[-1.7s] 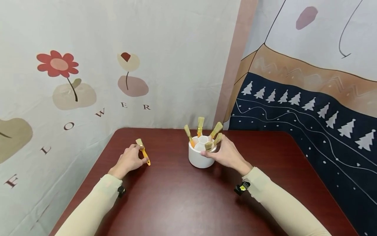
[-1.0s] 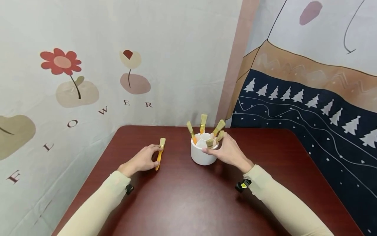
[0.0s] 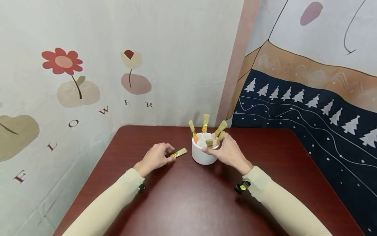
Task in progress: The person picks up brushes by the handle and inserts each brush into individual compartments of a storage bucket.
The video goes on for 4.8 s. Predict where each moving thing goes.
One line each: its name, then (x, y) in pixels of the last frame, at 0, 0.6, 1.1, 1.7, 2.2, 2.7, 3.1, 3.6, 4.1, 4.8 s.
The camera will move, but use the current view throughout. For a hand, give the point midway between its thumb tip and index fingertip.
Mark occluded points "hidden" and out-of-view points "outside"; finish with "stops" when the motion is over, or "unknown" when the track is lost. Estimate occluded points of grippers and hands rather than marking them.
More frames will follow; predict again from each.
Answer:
small paintbrush with orange-yellow handle: (174, 155) (174, 156) (175, 156) (175, 155) (175, 148) (174, 145) (174, 144) (176, 143) (176, 141) (178, 140)
left hand: (169, 155) (170, 157) (170, 157) (171, 156) (169, 149) (170, 146) (170, 145) (171, 145) (172, 142) (173, 138)

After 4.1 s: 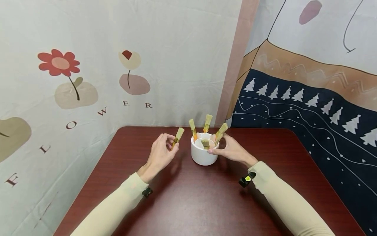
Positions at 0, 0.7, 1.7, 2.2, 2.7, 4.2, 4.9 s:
small paintbrush with orange-yellow handle: (176, 142) (178, 141) (179, 135) (180, 132) (183, 133) (190, 135) (193, 135)
left hand: (171, 143) (172, 139) (172, 134) (173, 131) (175, 132) (183, 134) (187, 134)

